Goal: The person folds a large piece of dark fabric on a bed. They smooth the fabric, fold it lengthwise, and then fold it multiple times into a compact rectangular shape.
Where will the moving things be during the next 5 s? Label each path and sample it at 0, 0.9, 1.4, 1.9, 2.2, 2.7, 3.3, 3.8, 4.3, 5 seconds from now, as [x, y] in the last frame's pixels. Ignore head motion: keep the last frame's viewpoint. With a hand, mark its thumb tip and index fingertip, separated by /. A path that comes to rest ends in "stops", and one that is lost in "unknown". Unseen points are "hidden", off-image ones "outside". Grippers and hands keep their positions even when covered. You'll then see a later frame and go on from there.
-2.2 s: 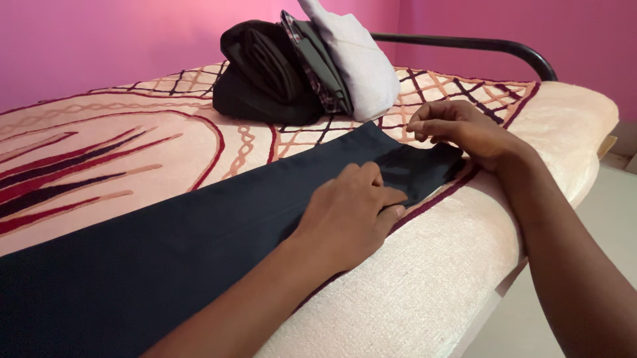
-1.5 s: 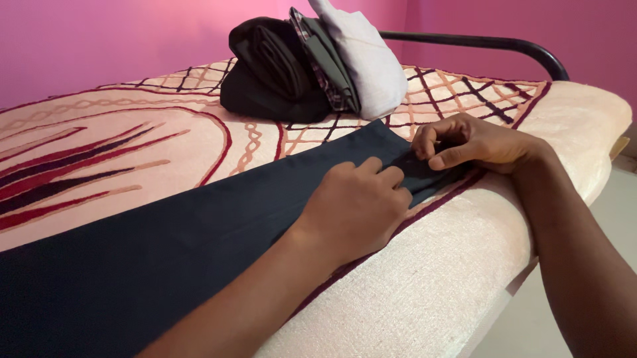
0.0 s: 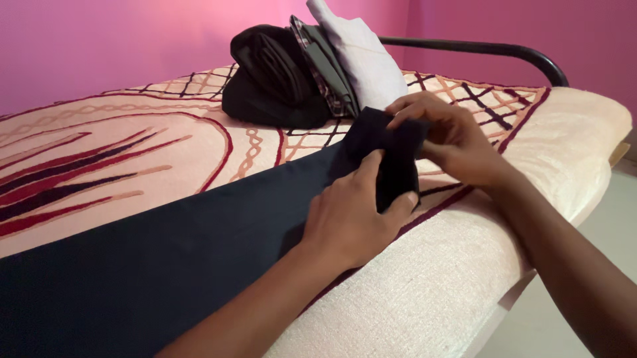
dark navy trousers: [204, 249] [186, 253] [187, 252] [180, 257] [178, 255] [108, 277] [103, 276] [97, 277] [166, 262] [180, 264]
left hand: [415, 201]/[376, 156] [407, 162]/[393, 155] [430, 191]/[408, 173] [443, 210]/[401, 180] [398, 171]/[384, 185] [273, 143]/[279, 158] [273, 152]/[267, 150] [281, 155]/[266, 149] [383, 196]/[359, 161] [418, 228]/[378, 183]
right hand: [402, 145]/[392, 132] [416, 103]/[374, 135] [422, 98]/[375, 132] [424, 95]/[370, 132] [429, 93]/[367, 130] [332, 110]/[284, 140] [347, 228]/[325, 199] [344, 217]/[330, 197] [433, 141]/[418, 139] [449, 124]/[408, 131]

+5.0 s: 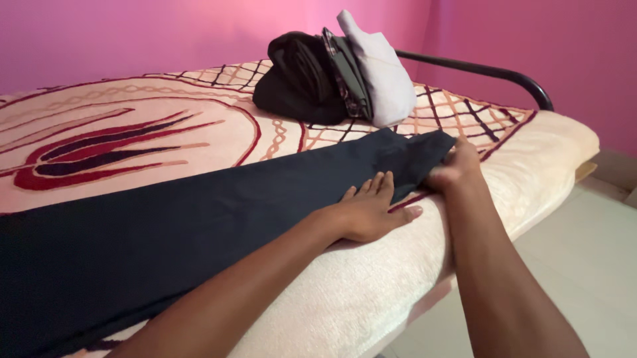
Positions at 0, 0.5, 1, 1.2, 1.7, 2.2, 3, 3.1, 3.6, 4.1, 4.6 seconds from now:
dark navy trousers: [204, 227] [204, 230] [170, 235] [148, 229] [142, 233] [147, 230] [138, 234] [136, 235] [135, 238] [119, 243] [86, 246]
left hand: [419, 211]/[387, 172] [402, 204]/[382, 177] [296, 131]/[321, 153] [307, 145]/[308, 153] [303, 157]/[288, 149] [305, 159]/[288, 154] [293, 150]/[284, 143] [291, 157]/[287, 147] [291, 173]/[283, 140] [305, 175]/[300, 155] [300, 189]/[292, 166]
right hand: [457, 126]/[418, 129] [443, 125]/[409, 125] [371, 104]/[323, 133] [345, 120]/[311, 144] [361, 220]/[343, 188] [368, 220]/[343, 199] [356, 224]/[345, 202] [358, 226]/[347, 206] [347, 228]/[337, 217] [318, 217]/[308, 181] [318, 184]/[309, 181]

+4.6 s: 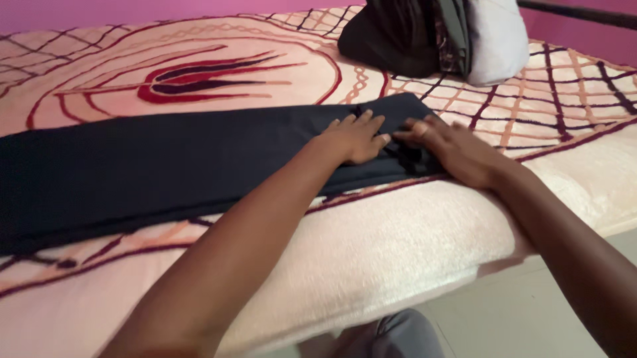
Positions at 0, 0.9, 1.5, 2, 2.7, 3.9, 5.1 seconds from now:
dark navy trousers: [209, 164] [222, 161] [221, 160] [224, 161] [265, 154] [248, 159] [249, 156]
left hand: [388, 139]/[381, 117] [419, 172]/[405, 160] [408, 176]/[405, 175] [398, 159]/[399, 153] [447, 153]/[415, 118] [391, 130]/[368, 108] [383, 136]/[372, 107]
right hand: [415, 130]/[401, 130] [433, 150]/[426, 135] [424, 169]/[416, 157] [406, 92]/[403, 94] [398, 107]/[398, 88] [395, 123]/[381, 102] [393, 116]/[388, 87]

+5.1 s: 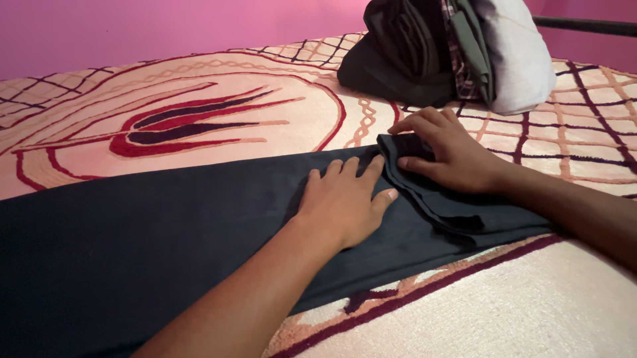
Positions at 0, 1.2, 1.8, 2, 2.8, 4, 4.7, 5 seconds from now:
dark navy trousers: [224, 224] [227, 224] [226, 224] [227, 221] [277, 203] [296, 223] [254, 216] [254, 216]
left hand: [392, 195]/[376, 155] [392, 193]/[377, 163] [383, 176]/[371, 154] [380, 178]/[368, 155] [453, 268]/[424, 263] [468, 263]/[450, 234] [381, 229]/[356, 179] [379, 227]/[355, 178]
right hand: [403, 166]/[394, 131] [404, 169]/[398, 147] [404, 160]/[398, 161] [405, 167]/[394, 165] [402, 178]/[392, 171] [411, 181]/[401, 174] [398, 194]/[377, 154] [429, 138]/[414, 118]

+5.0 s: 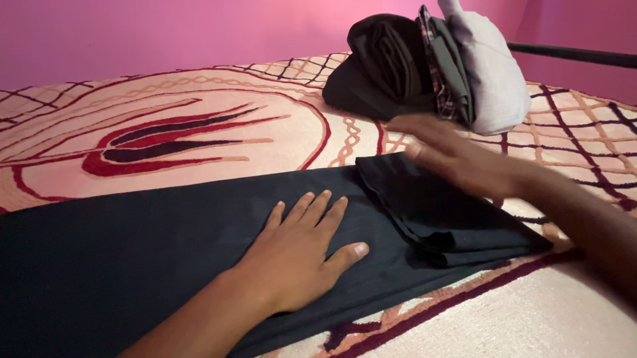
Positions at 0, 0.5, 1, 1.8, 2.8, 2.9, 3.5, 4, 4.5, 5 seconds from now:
dark navy trousers: [234, 239] [232, 236] [232, 239] [222, 245] [183, 250] [183, 249] [161, 243] [137, 250] [142, 265] [136, 264]
left hand: [361, 249]/[338, 198] [360, 247]/[337, 198] [362, 244]/[349, 189] [416, 273]/[412, 263] [338, 165]/[358, 176] [337, 153]/[368, 183] [284, 159]/[305, 182] [262, 159]/[279, 179] [264, 134]/[302, 155] [268, 135]/[311, 155]
right hand: [409, 158]/[395, 138] [433, 180]/[452, 180] [434, 136]/[431, 143] [418, 134]/[410, 124] [384, 169]/[366, 158] [378, 187]/[362, 164] [368, 226]/[340, 189] [361, 217]/[336, 181] [301, 178]/[295, 136] [290, 180]/[288, 135]

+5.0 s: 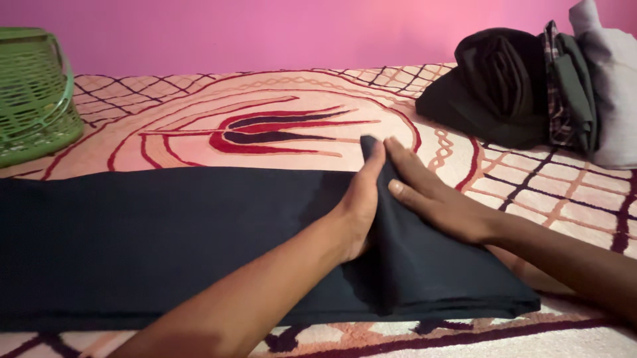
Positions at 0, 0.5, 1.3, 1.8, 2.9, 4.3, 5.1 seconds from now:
dark navy trousers: [249, 239] [230, 234] [226, 236] [214, 239] [208, 240] [200, 238] [196, 235]
left hand: [380, 140]/[413, 164] [353, 175]/[353, 188] [347, 182]/[330, 193] [348, 180]/[329, 184] [345, 181]/[327, 168] [343, 179]/[324, 169] [353, 183]/[332, 196]
right hand: [393, 185]/[392, 141] [379, 223]/[371, 177] [379, 239]/[355, 199] [402, 312]/[354, 258] [412, 288]/[365, 272] [354, 305]/[358, 283] [365, 321]/[356, 293]

